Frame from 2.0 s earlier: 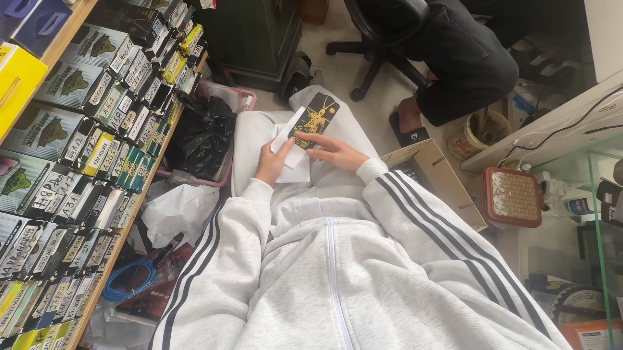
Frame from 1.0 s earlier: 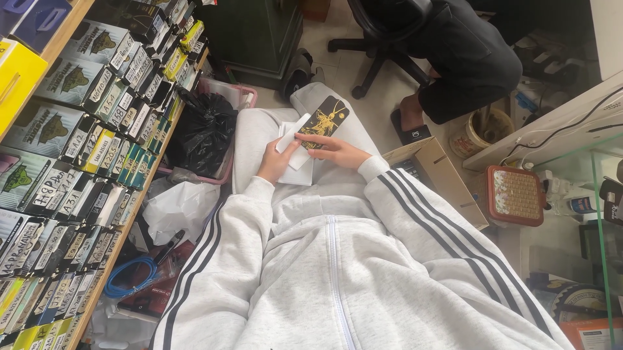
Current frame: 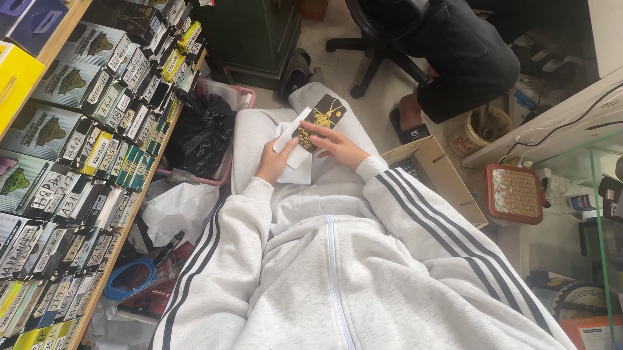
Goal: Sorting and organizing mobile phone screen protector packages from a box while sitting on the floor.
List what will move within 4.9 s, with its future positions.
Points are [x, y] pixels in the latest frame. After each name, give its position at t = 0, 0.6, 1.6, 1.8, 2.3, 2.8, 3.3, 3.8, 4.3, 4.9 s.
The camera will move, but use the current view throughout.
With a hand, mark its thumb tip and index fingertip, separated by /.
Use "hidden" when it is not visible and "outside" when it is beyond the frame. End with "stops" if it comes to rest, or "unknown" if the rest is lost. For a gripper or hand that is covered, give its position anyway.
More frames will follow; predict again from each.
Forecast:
right hand: [310, 137]/[305, 122] [306, 142]/[301, 123] [321, 123]/[329, 97] [308, 147]/[302, 124] [325, 119]/[333, 95] [311, 138]/[305, 121] [308, 147]/[301, 127] [322, 119]/[331, 95] [313, 130]/[311, 109] [316, 134]/[309, 115]

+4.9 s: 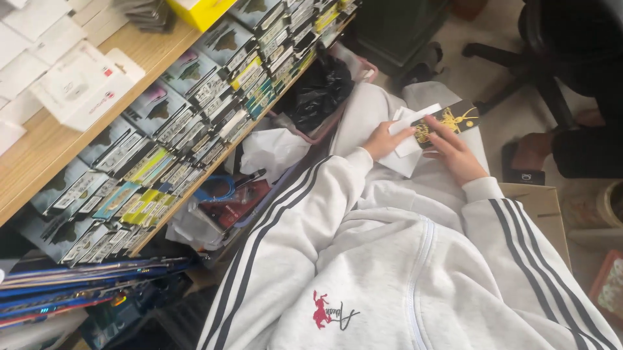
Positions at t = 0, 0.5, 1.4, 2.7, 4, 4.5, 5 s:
black screen protector with gold ant print: [446, 122] [439, 119] [436, 108] [447, 118] [452, 119] [436, 126] [470, 108]
white paper sleeve: [411, 128] [405, 125] [402, 117] [409, 123] [417, 128] [403, 145] [408, 147]
stack of white paper sleeves: [400, 157] [400, 157] [400, 157] [400, 157] [400, 157] [403, 141] [400, 138]
left hand: [414, 132]/[412, 134] [410, 128]/[406, 131] [410, 119]/[405, 124] [415, 125]/[410, 132] [418, 130]/[418, 132] [410, 126]/[412, 130] [412, 131]/[404, 126]
right hand: [430, 136]/[429, 115] [419, 143]/[417, 119] [429, 136]/[418, 132] [419, 143]/[419, 116] [462, 120]/[456, 111] [448, 124]/[442, 117] [481, 116]/[478, 112]

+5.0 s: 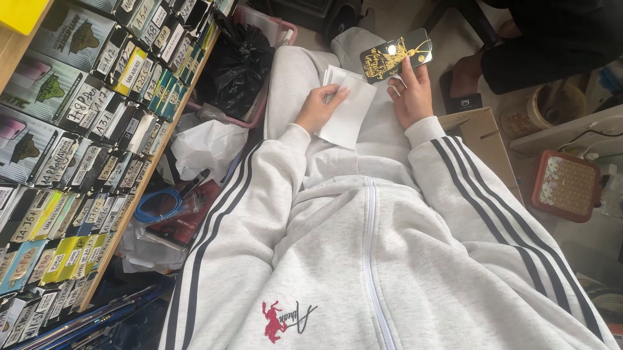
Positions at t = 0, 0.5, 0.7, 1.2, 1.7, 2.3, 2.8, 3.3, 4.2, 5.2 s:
black screen protector with gold ant print: [395, 55] [384, 57] [379, 59] [373, 70] hidden hidden hidden hidden hidden hidden
white paper sleeve: [348, 111] [347, 109] [347, 110] [348, 111] [348, 110] [480, 117] [457, 200] [455, 199] hidden hidden
white paper sleeve: hidden hidden hidden hidden hidden [348, 118] [348, 117] [348, 116] [333, 121] [335, 116]
stack of white paper sleeves: [333, 105] [331, 104] [331, 102] [332, 101] [336, 100] [357, 114] [357, 113] [356, 112] [335, 119] [333, 115]
left hand: [347, 93]/[339, 90] [345, 90]/[343, 90] [346, 90]/[347, 94] [348, 97]/[343, 90] [344, 91]/[342, 87] [354, 113]/[360, 106] [355, 109]/[360, 104] [356, 109]/[361, 104] [340, 117]/[346, 110] [342, 109]/[349, 103]
right hand: [407, 61]/[405, 58] [395, 64]/[392, 57] [388, 65]/[385, 59] [380, 75]/[396, 44] [366, 92]/[362, 76] [507, 123]/[506, 121] [470, 205]/[474, 205] [464, 209]/[470, 211] outside [361, 245]/[377, 213]

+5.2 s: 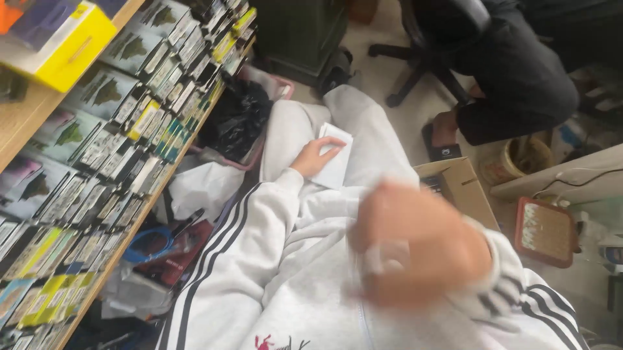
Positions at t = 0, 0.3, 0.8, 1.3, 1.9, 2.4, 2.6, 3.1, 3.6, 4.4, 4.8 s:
black screen protector with gold emblem: hidden hidden hidden hidden [364, 117] [385, 115] [365, 124] [357, 119] [360, 126] [356, 119] [351, 115]
white paper sleeve: [332, 157] [336, 150] [339, 152] [340, 148] [339, 147] [337, 144] [335, 153] [331, 144] [333, 148] [329, 146] [328, 145]
left hand: [338, 152]/[344, 146] [339, 143]/[343, 133] [342, 143]/[340, 127] [343, 144]/[342, 140] [340, 142]/[340, 143] [335, 137]/[337, 138] [339, 137]/[341, 139] [333, 135]/[335, 130] [336, 138]/[334, 132] [332, 132]/[334, 132] [329, 131]/[331, 129]
right hand: [357, 278]/[370, 248] [373, 111]/[369, 116] [360, 130]/[363, 122] [364, 122]/[362, 126] [368, 119]/[368, 124] [399, 111]/[392, 116] [377, 114]/[376, 122] [357, 132]/[353, 109] [365, 123]/[373, 97] [347, 141]/[342, 121] [354, 132]/[342, 124]

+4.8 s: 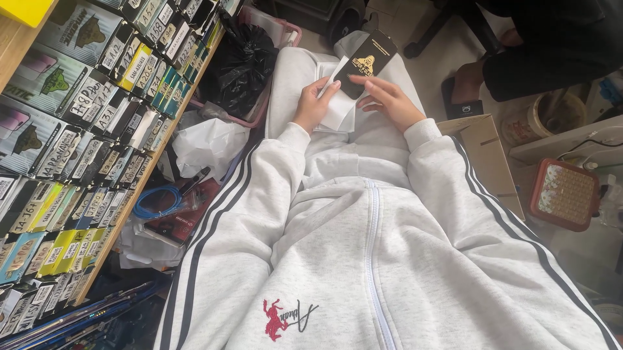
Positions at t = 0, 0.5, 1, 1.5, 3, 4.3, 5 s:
black screen protector with gold emblem: [364, 65] [361, 63] [361, 65] [367, 79] stops
white paper sleeve: [337, 101] [335, 99] [334, 100] [337, 112] [338, 121] stops
left hand: [339, 85]/[341, 83] [335, 83]/[338, 80] [336, 84]/[334, 82] [342, 95]/[342, 92] [340, 103]/[342, 102] stops
right hand: [367, 85]/[354, 76] [362, 90]/[356, 67] [366, 84]/[355, 79] [374, 84]/[380, 59] [363, 93]/[368, 68] [363, 93]/[366, 69] [354, 109]/[351, 84]

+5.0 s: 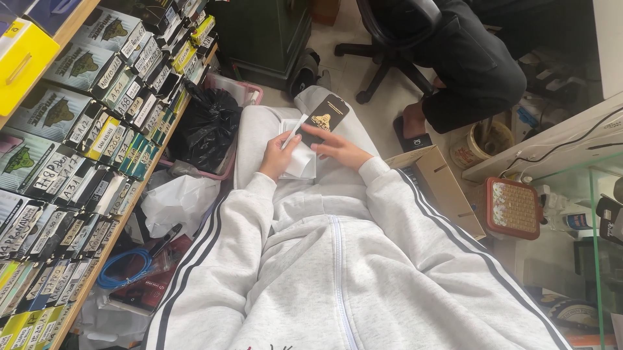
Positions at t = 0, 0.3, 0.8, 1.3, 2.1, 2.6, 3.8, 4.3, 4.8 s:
black screen protector with gold emblem: [322, 121] [323, 122] [321, 116] [320, 119] [318, 115] [314, 107] [330, 118] [328, 117] [327, 110]
white paper sleeve: [299, 154] [301, 154] [298, 153] [299, 152] [298, 149] [298, 143] [315, 149] [312, 151] [309, 146]
left hand: [299, 138]/[302, 136] [300, 138]/[302, 136] [298, 135]/[300, 133] [298, 135]/[300, 133] [297, 133]/[300, 132] [296, 127]/[296, 125] [316, 133]/[309, 131] [312, 132]/[309, 130] [305, 128]/[305, 126]
right hand: [312, 144]/[307, 123] [319, 129]/[318, 109] [311, 145]/[303, 128] [319, 132]/[320, 107] [316, 141]/[311, 118] [319, 133]/[311, 125] [324, 131]/[322, 103] [328, 119]/[327, 97] [321, 140]/[311, 123]

